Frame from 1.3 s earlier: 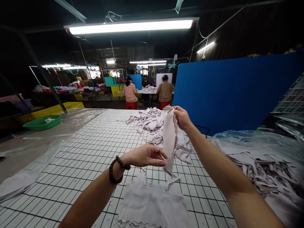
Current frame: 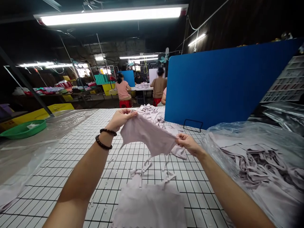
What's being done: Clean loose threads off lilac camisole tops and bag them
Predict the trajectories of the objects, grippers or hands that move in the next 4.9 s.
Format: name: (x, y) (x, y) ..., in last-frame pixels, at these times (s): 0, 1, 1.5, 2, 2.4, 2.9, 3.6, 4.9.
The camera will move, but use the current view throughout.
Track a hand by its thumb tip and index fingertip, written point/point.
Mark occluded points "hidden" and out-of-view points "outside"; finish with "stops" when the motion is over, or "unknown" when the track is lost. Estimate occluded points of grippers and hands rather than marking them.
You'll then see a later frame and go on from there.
lilac camisole top: (148, 136) (157, 129) (154, 185) (152, 204) (152, 206) (149, 207) (149, 202) (157, 209)
left hand: (138, 113)/(135, 115) (141, 124)/(139, 125) (130, 189)/(133, 188) (120, 222)/(127, 216) (119, 227)/(126, 218) (173, 191)/(176, 188) (171, 187)/(171, 183) (165, 190)/(162, 186)
right hand: (175, 140)/(177, 139) (179, 122)/(179, 122) (183, 197)/(177, 199) outside outside (167, 166)/(170, 167) (167, 154)/(167, 154) (168, 185)/(167, 190)

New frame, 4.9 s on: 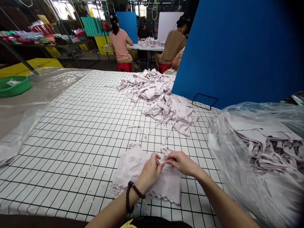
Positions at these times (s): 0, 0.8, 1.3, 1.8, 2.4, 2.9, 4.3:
lilac camisole top: (154, 179) (154, 181) (154, 181) (155, 181) (154, 181) (154, 181) (149, 175)
left hand: (164, 164)/(161, 160) (162, 165)/(160, 164) (162, 165)/(160, 165) (162, 164)/(160, 165) (161, 165)/(159, 165) (162, 166)/(159, 163) (138, 152)/(139, 147)
right hand: (168, 160)/(166, 165) (167, 162)/(165, 165) (166, 163)/(166, 165) (166, 163)/(166, 165) (165, 164)/(163, 164) (168, 158)/(164, 158) (136, 121)/(138, 121)

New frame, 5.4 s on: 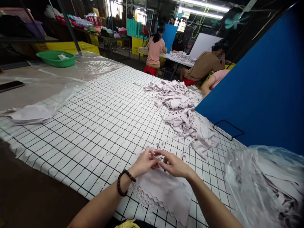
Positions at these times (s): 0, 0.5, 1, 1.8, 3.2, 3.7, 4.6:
lilac camisole top: (161, 186) (158, 184) (158, 184) (158, 184) (161, 181) (166, 180) (166, 180)
lilac camisole top: hidden hidden hidden hidden hidden (181, 122) (187, 147)
left hand: (160, 159)/(155, 156) (153, 165)/(152, 157) (155, 165)/(153, 162) (155, 166)/(153, 165) (154, 166)/(153, 162) (155, 166)/(156, 160) (177, 162)/(178, 155)
right hand: (160, 162)/(154, 154) (161, 159)/(161, 163) (162, 162)/(160, 165) (163, 160)/(162, 163) (163, 154)/(159, 154) (173, 128)/(171, 124) (210, 160)/(210, 161)

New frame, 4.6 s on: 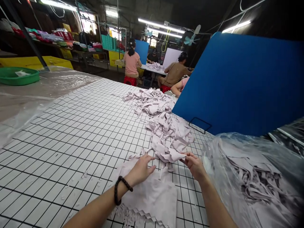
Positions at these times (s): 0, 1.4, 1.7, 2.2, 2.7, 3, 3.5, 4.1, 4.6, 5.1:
lilac camisole top: (166, 149) (178, 142) (180, 142) (191, 131) (177, 125) (180, 125) (177, 138) (175, 127) (179, 126) (173, 128)
left hand: (157, 167)/(158, 159) (190, 130)/(182, 135) (189, 125)/(180, 129) (168, 132)/(164, 134) (162, 111)/(153, 110) (159, 114)/(144, 119) (150, 125)/(146, 124) (146, 107)/(146, 105) (151, 124)/(150, 121) (152, 113)/(145, 117)
right hand: (186, 157)/(186, 157) (185, 132)/(182, 124) (185, 130)/(184, 129) (234, 110)/(224, 111) (199, 124)/(199, 124) (221, 119)/(213, 120) (213, 131)/(214, 133) (211, 127)/(213, 126) (208, 114)/(211, 110) (205, 119)/(206, 114)

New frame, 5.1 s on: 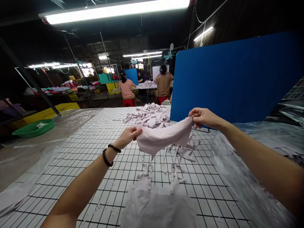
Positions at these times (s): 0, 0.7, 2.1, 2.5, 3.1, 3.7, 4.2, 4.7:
lilac camisole top: (165, 137) (164, 139) (161, 207) (162, 212) (159, 208) (159, 206) (162, 210) (165, 209)
left hand: (142, 130)/(138, 134) (142, 128)/(141, 129) (125, 227)/(128, 223) outside/(132, 226) (184, 195)/(185, 190) (184, 197)/(183, 191) (166, 172)/(180, 178) (175, 182)/(173, 179)
right hand: (190, 121)/(190, 117) (191, 131)/(187, 127) outside outside (172, 158)/(176, 161) (177, 150)/(176, 150) (179, 174)/(172, 169) (179, 173)/(173, 169)

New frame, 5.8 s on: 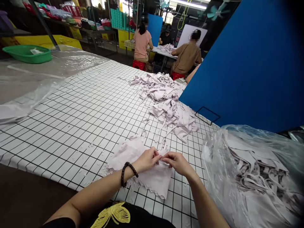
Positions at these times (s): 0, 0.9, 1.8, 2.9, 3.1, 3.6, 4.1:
lilac camisole top: (145, 170) (142, 170) (144, 168) (143, 165) (139, 163) (140, 170) (140, 170)
left hand: (162, 157)/(159, 157) (153, 160)/(150, 157) (153, 162)/(151, 151) (142, 147)/(142, 142) (139, 142)/(141, 140) (138, 139)/(143, 140) (138, 137)/(145, 140)
right hand: (164, 159)/(163, 162) (154, 156)/(153, 159) (172, 147)/(168, 143) (154, 110)/(155, 111) (153, 113)/(150, 116) (136, 162)/(133, 158) (138, 147)/(139, 151)

